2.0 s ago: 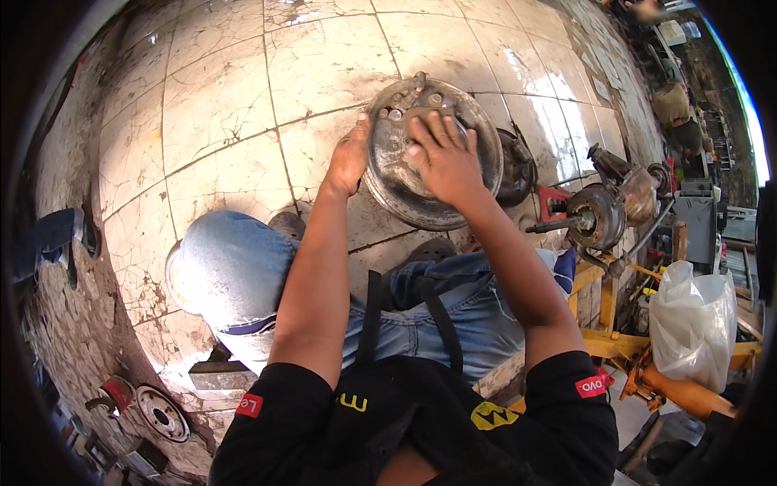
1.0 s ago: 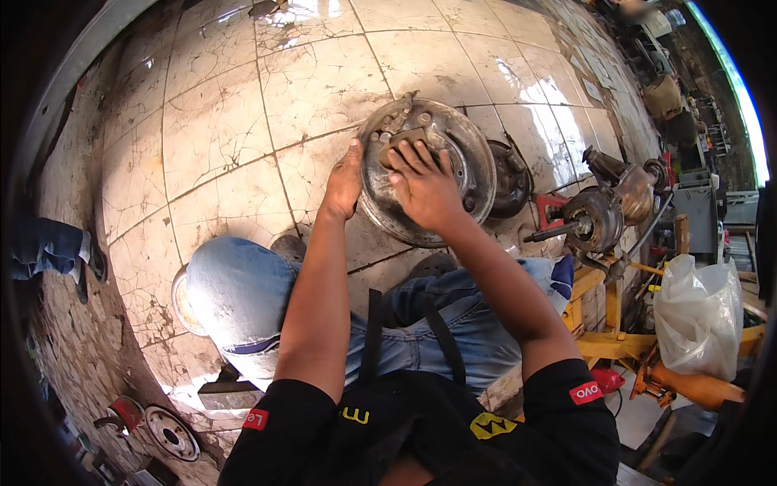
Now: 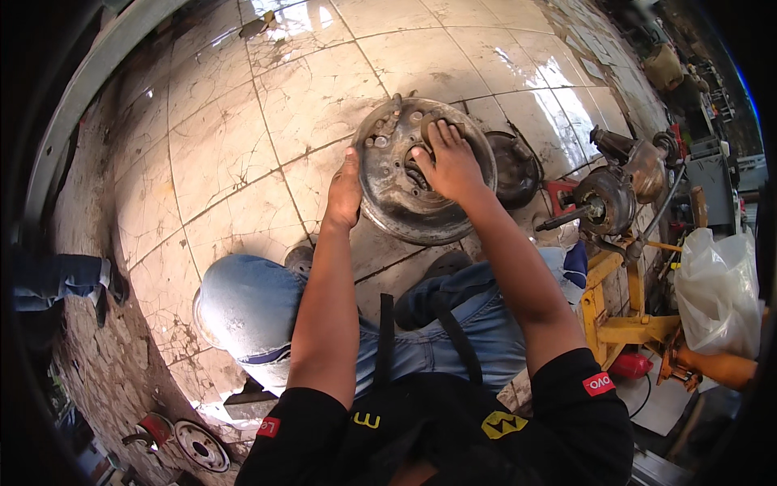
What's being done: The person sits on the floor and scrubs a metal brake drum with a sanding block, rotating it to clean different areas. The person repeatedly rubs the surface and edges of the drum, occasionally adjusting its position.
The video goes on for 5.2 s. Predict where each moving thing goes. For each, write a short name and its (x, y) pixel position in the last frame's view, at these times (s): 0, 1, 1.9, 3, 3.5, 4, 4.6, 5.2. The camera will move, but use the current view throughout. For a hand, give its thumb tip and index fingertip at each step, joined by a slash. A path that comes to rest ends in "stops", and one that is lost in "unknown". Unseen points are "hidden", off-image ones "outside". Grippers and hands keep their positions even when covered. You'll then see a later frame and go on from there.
brown sanding block: (442, 132) (439, 137) (443, 131) (441, 134) (438, 134) (430, 137) (409, 150) (423, 142)
right hand: (418, 151)/(435, 125) (404, 153)/(433, 124) (408, 154)/(432, 118) (410, 153)/(433, 122) (405, 159)/(425, 129) (399, 165)/(412, 132) (389, 174)/(402, 140) (401, 164)/(417, 132)

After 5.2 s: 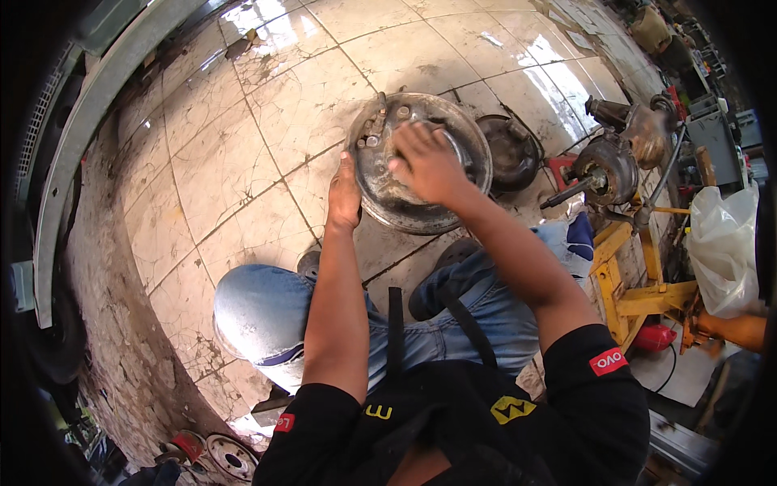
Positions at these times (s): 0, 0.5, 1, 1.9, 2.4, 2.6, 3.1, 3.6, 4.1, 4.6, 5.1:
brown sanding block: (414, 135) (394, 155) (413, 135) (405, 149) (405, 161) (410, 150) (419, 178) (450, 167) (454, 159) (448, 163) (439, 172)
right hand: (395, 160)/(407, 127) (383, 178)/(386, 141) (388, 170)/(397, 133) (395, 170)/(397, 139) (404, 179)/(401, 154) (403, 178)/(399, 152) (422, 202)/(413, 180) (426, 214)/(432, 178) (429, 209)/(442, 167) (424, 205)/(438, 167) (441, 209)/(436, 188)

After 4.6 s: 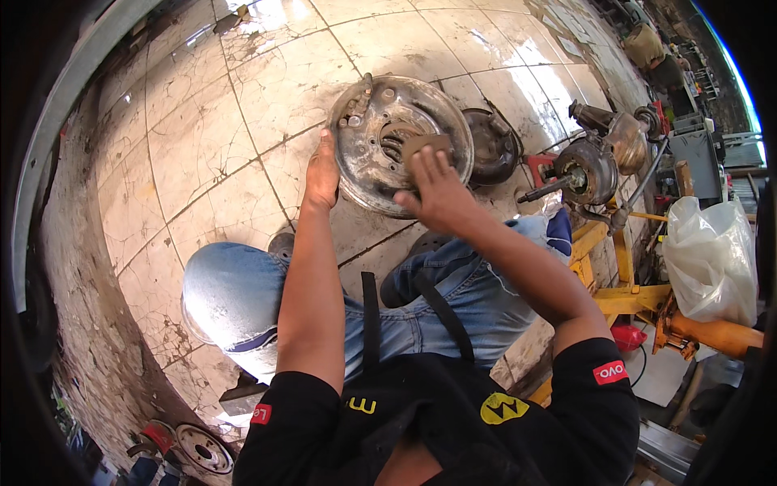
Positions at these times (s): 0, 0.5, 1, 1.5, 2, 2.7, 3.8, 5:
round metal brake drum plate: (401, 146) (398, 148) (395, 150) (395, 156) (407, 160) (395, 158) (387, 158) (388, 162)
brown sanding block: (426, 149) (417, 158) (492, 114) (482, 123) (493, 145) (481, 141) (453, 99) (392, 122)
left hand: (319, 130)/(337, 140) (319, 131)/(338, 139) (315, 130)/(338, 134) (322, 129)/(339, 130) (340, 132)/(352, 134) (330, 146)/(346, 147) (326, 160)/(305, 141) (323, 116)/(326, 142)
right hand: (400, 190)/(416, 153) (417, 195)/(413, 174) (484, 119)/(490, 121) (474, 133)/(470, 134) (484, 141)/(477, 142) (466, 140)/(456, 142) (441, 130)/(449, 124) (385, 146)/(389, 115)

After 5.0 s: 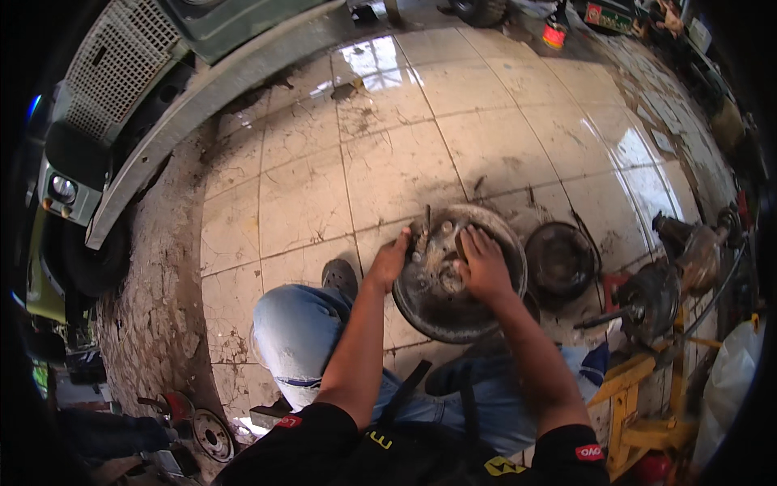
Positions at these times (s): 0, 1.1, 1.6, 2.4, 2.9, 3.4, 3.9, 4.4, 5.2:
brown sanding block: (471, 237) (474, 231) (496, 205) (501, 212) (510, 217) (479, 201) (540, 267) (495, 241) (491, 239)
left hand: (408, 223)/(412, 241) (417, 225)/(429, 239) (421, 228)/(432, 240) (417, 227)/(428, 242) (416, 225)/(429, 240) (417, 226)/(428, 239) (411, 227)/(422, 240) (412, 225)/(425, 238) (417, 226)/(430, 239)
right hand: (460, 259)/(470, 229) (478, 239)/(483, 219) (471, 201)/(479, 193) (491, 213)/(505, 203) (511, 224)/(527, 224) (472, 208)/(481, 192) (531, 246)/(535, 261) (479, 266)/(496, 241) (470, 261)/(488, 226)

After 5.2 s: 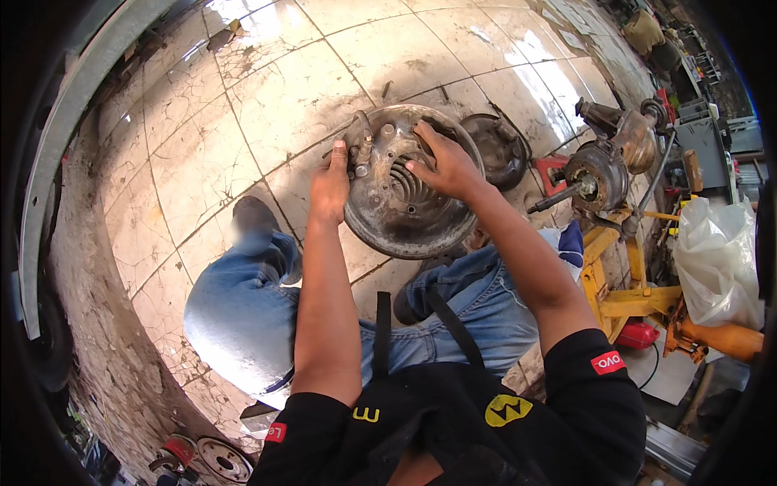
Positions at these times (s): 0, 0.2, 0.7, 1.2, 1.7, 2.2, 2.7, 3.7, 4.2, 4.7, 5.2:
brown sanding block: (424, 135) (418, 136) (405, 143) (420, 135) (420, 133) (418, 134) (434, 115) (401, 134) (415, 130) (402, 127) (403, 122)
right hand: (406, 163)/(417, 123) (407, 165)/(416, 125) (397, 166)/(410, 121) (409, 159)/(421, 123) (411, 149)/(414, 126) (413, 143)/(414, 126) (419, 131)/(426, 112) (390, 149)/(411, 123) (399, 147)/(422, 124) (404, 141)/(415, 124) (398, 131)/(413, 124)

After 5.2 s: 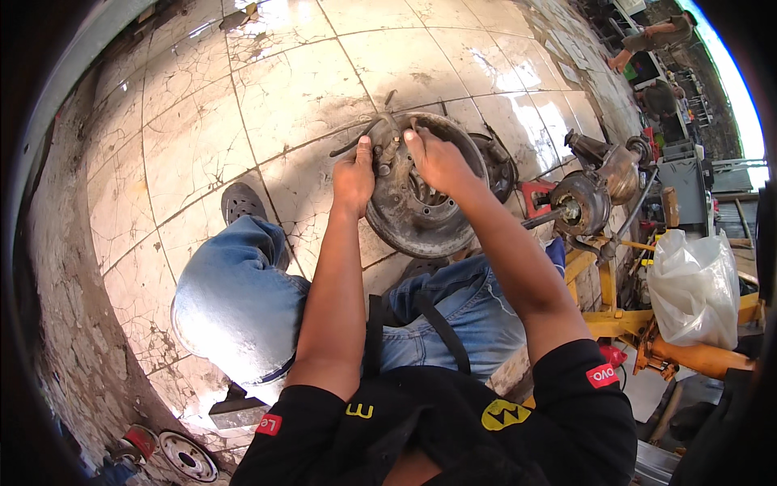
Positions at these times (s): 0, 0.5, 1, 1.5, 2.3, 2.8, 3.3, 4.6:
brown sanding block: (416, 130) (427, 140) (426, 141) (431, 142) (435, 129) (449, 138) (436, 139) (456, 136)
right hand: (412, 138)/(423, 134) (418, 144)/(426, 135) (423, 144)/(427, 139) (425, 153)/(437, 141) (407, 158)/(423, 131) (420, 161)/(444, 141) (413, 168)/(432, 139) (412, 164)/(439, 137)

